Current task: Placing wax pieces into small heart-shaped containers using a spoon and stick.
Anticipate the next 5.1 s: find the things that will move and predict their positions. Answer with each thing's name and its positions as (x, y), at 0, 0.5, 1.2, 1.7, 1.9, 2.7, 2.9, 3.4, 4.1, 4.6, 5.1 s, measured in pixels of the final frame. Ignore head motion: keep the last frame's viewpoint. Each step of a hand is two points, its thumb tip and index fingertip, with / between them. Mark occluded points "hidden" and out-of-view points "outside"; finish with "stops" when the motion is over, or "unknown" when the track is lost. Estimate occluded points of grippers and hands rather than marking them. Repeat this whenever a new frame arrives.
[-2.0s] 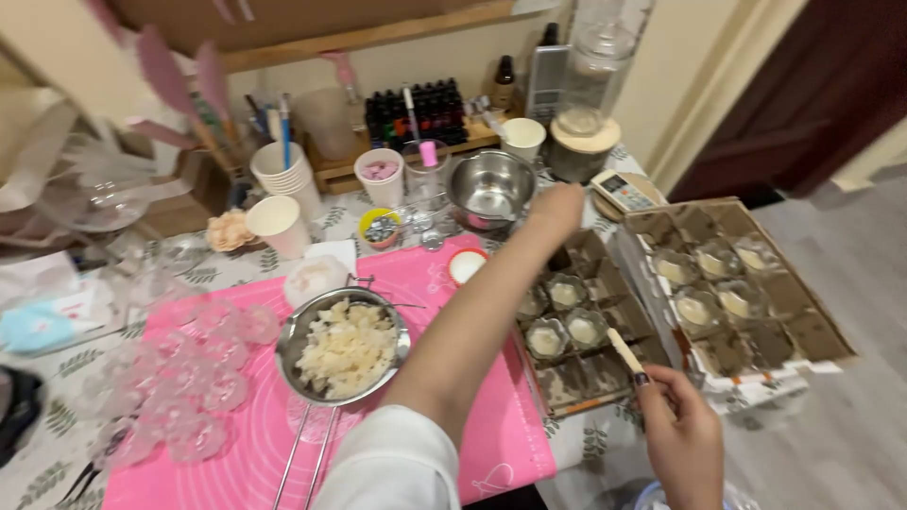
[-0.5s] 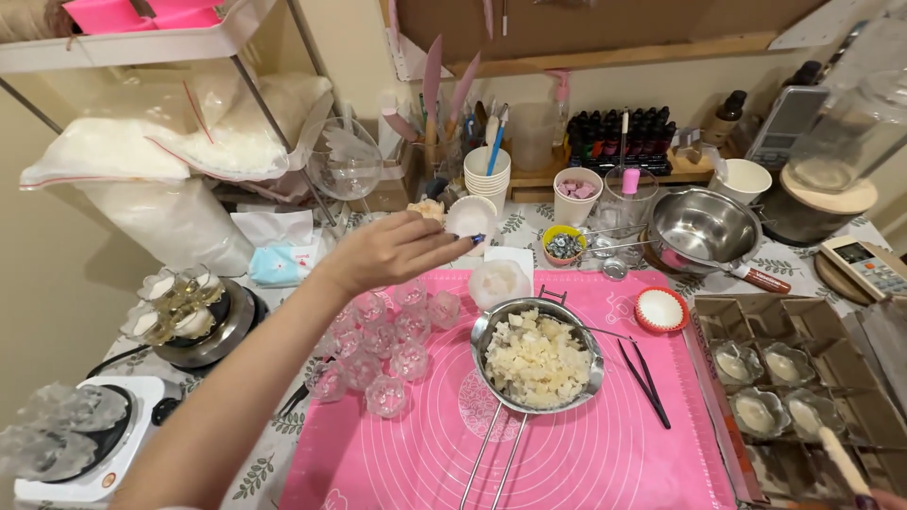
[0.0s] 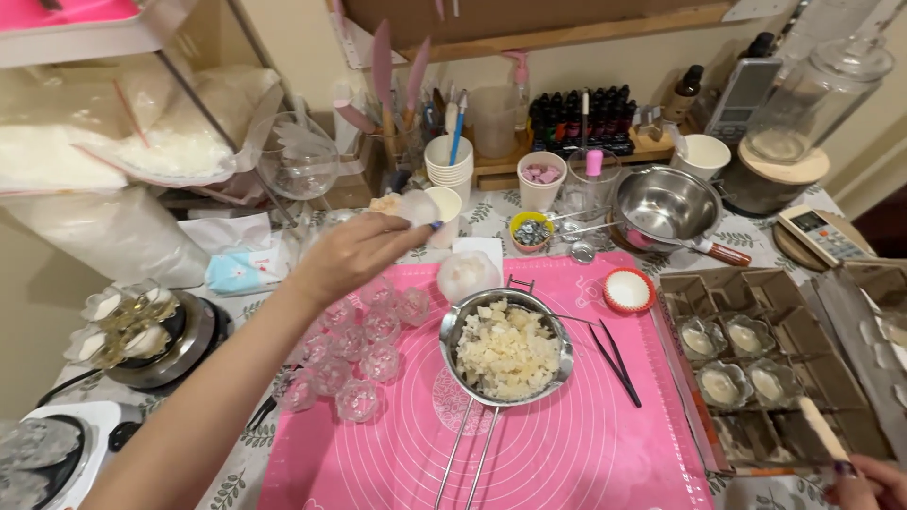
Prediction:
wooden stick: (823, 431) (847, 456) (876, 486) (863, 479) (865, 479) (858, 482) (853, 482) (862, 483) (844, 495) (837, 499) (829, 477)
red silicone cupcake mold: (628, 293) (628, 293) (628, 293) (628, 293) (628, 293) (631, 292) (633, 298) (631, 298) (595, 271) (547, 243) (510, 221)
translucent white cupcake liner: (417, 213) (641, 295) (626, 293) (631, 290) (635, 293) (633, 289) (630, 292) (627, 296) (601, 269) (550, 240) (511, 218)
left hand: (407, 246)/(432, 226) (620, 297)/(669, 270) (620, 341)/(629, 262) (625, 345)/(640, 260) (622, 348)/(639, 265) (616, 312)/(627, 261) (619, 315)/(628, 276) (617, 323)/(623, 292) (585, 288)/(586, 267) (489, 202)/(489, 199) (485, 210)/(485, 209)
right hand: (848, 471)/(854, 471) (877, 505)/(875, 500) outside outside outside outside outside outside outside outside outside

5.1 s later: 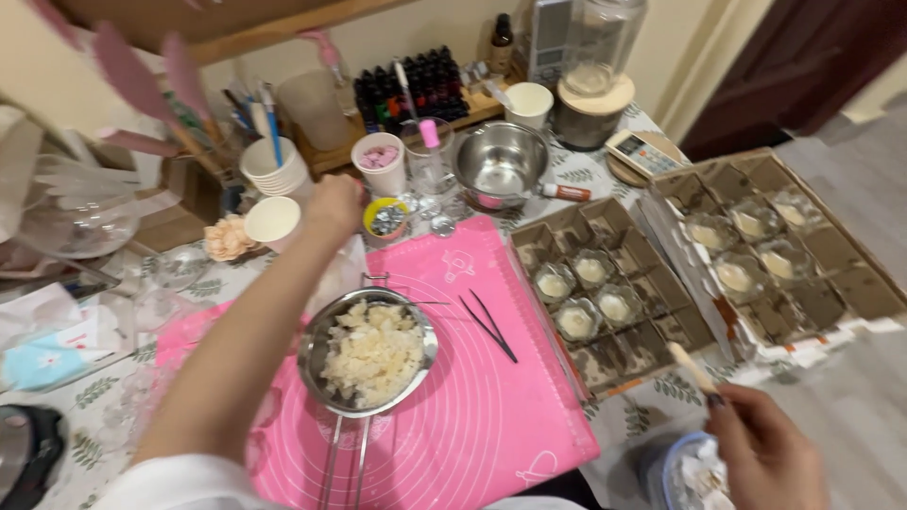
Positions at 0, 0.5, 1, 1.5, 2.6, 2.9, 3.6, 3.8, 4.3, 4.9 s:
wooden stick: (693, 370) (649, 349) (663, 364) (661, 362) (390, 344) (381, 351) (361, 366) (384, 352) (335, 371) (330, 370)
red silicone cupcake mold: (378, 211) (348, 198) stops
translucent white cupcake liner: (379, 208) (347, 195) stops
flower-shaped glass candle holder: (553, 283) (553, 283) (553, 283) (566, 278) (314, 380) (329, 384) (343, 381) (337, 379) stops
left hand: (355, 202)/(356, 200) (517, 311)/(556, 255) (548, 306)/(588, 233) (553, 291)/(589, 230) (330, 414)/(306, 348) (345, 416)/(327, 351) (359, 406)/(335, 350) (353, 407)/(329, 348) (359, 402)/(334, 342) (360, 397)/(336, 355)
right hand: (726, 411)/(725, 394) (678, 385)/(675, 371) (688, 399)/(684, 388) (688, 398)/(684, 386) (430, 358)/(420, 336) (427, 358)/(410, 341) (412, 392)/(379, 360) (432, 377)/(397, 349) (372, 405)/(368, 389) (362, 379)/(362, 367)

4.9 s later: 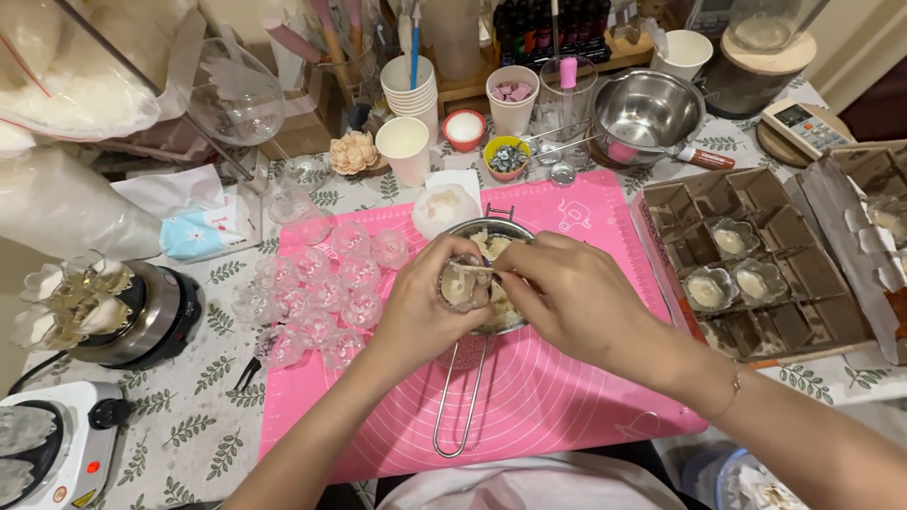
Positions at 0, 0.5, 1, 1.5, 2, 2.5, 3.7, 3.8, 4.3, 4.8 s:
wooden stick: (476, 269) (480, 263) (488, 248) (486, 250) (484, 252) (474, 254) (484, 244) (488, 242) (495, 246) hidden
flower-shaped glass candle holder: (463, 285) (464, 272) (464, 262) (463, 276) (467, 273) (459, 265) (474, 256) (476, 255) (477, 261) (473, 262)
left hand: (487, 305)/(473, 261) (481, 280)/(464, 244) (480, 285)/(460, 232) (482, 294)/(465, 246) (478, 298)/(465, 219) (477, 286)/(458, 236) (496, 277)/(473, 234) (496, 276)/(474, 234) stops
right hand: (506, 282)/(507, 273) (507, 287)/(514, 277) (505, 259)/(505, 253) (500, 272)/(513, 269) (505, 267)/(510, 258) (492, 268)/(507, 265) (507, 257)/(518, 251) (508, 252)/(516, 244) (515, 259)/(513, 251) (518, 273)/(520, 257)

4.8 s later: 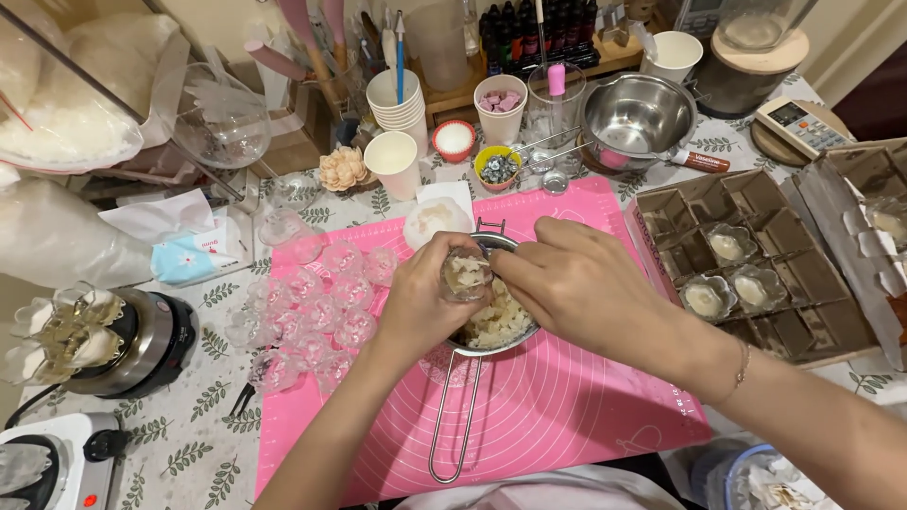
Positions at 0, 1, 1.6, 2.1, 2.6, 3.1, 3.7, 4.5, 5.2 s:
wooden stick: hidden hidden hidden hidden hidden hidden hidden (502, 278) (505, 303)
flower-shaped glass candle holder: (465, 275) (462, 262) (458, 276) (458, 272) (453, 266) (453, 270) (452, 271) (421, 280) (415, 295)
left hand: (490, 293)/(471, 245) (477, 283)/(460, 236) (482, 284)/(461, 242) (473, 292)/(463, 241) (473, 282)/(456, 241) (467, 284)/(451, 238) (460, 286)/(452, 240) (426, 286)/(413, 253) (441, 311)/(424, 267)
right hand: (510, 287)/(511, 270) (496, 255)/(492, 254) (487, 268)/(490, 282) (491, 265)/(500, 255) (490, 259)/(499, 269) (489, 268)/(493, 273) (483, 289)/(490, 314) (521, 283)/(520, 303) (538, 302)/(550, 300)

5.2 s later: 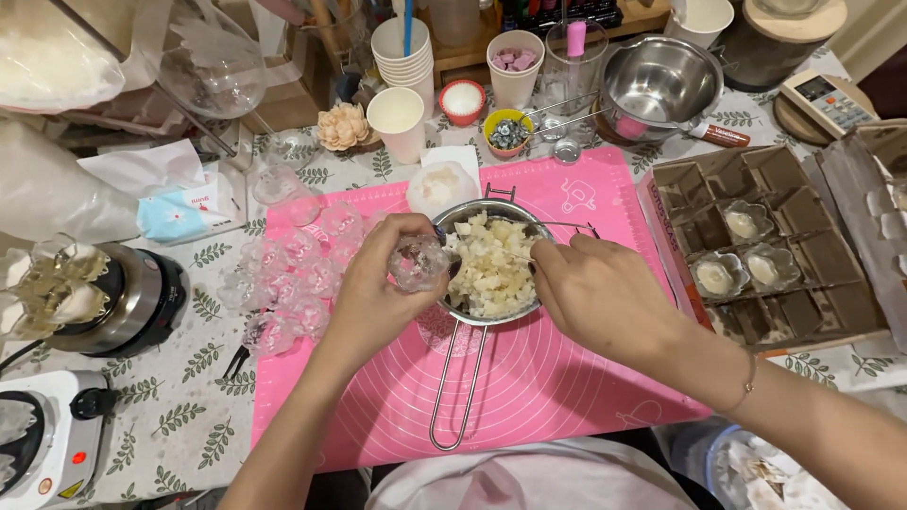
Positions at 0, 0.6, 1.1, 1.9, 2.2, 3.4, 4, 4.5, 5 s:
wooden stick: (509, 275) (510, 295) (531, 315) hidden hidden (458, 298) (463, 298) (452, 313) (423, 318)
flower-shaped glass candle holder: (417, 262) (410, 282) (413, 282) (447, 298) (452, 300) (446, 298) (451, 298) (440, 306) (421, 296)
left hand: (443, 279)/(427, 232) (438, 290)/(415, 246) (444, 295)/(417, 250) (480, 325)/(464, 266) (485, 328)/(469, 267) (463, 307)/(452, 257) (465, 311)/(457, 256) (465, 311)/(448, 268) (447, 291)/(414, 263)
right hand: (545, 274)/(557, 273) (538, 346)/(530, 308) (560, 371)/(557, 338) (482, 318)/(478, 294) (498, 345)/(483, 321) (498, 318)/(496, 297) (506, 316)/(496, 294) (485, 339)/(482, 323) (461, 342)/(447, 330)

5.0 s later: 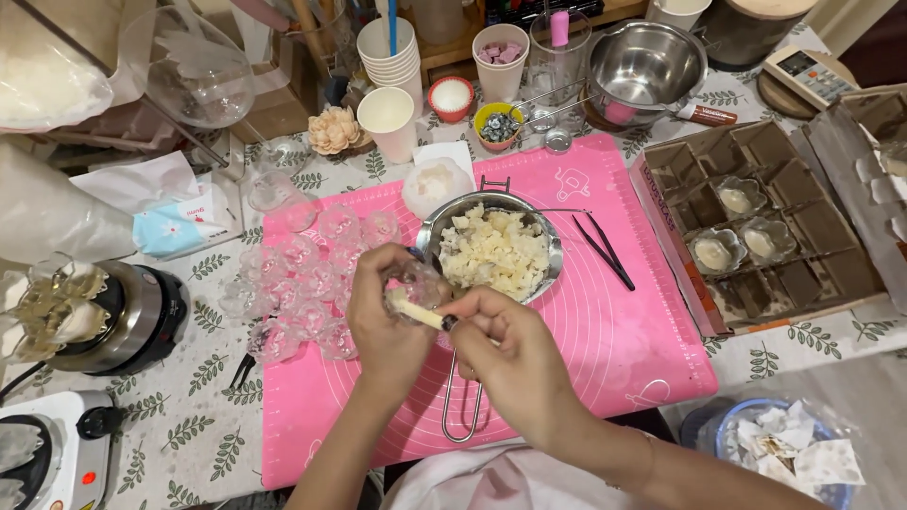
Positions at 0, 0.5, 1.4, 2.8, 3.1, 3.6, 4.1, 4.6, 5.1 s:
wooden stick: (418, 312) (505, 281) (475, 285) (541, 292) (604, 270) (861, 275) (880, 298) (831, 303) (817, 285)
flower-shaped glass candle holder: (415, 290) (356, 292) (379, 311) (292, 387) (290, 369) hidden hidden hidden hidden
flower-shaped glass candle holder: (716, 251) (716, 251) (716, 251) (716, 251) (716, 251) (716, 251) (716, 251) (720, 248) (716, 174)
left hand: (441, 284)/(406, 258) (394, 287)/(352, 268) (408, 308)/(370, 285) (321, 386)/(253, 376) (320, 383)/(260, 371) (687, 289)/(741, 218) (704, 266)/(769, 183) (708, 264)/(777, 192) (717, 182)/(714, 98)
right hand: (458, 332)/(443, 322) (539, 307)/(532, 290) (505, 316)/(498, 299) (565, 306)/(554, 290) (632, 296)/(621, 282) (882, 318)/(873, 298) (903, 347)/(884, 324) (860, 348)/(839, 327) (844, 331)/(823, 310)

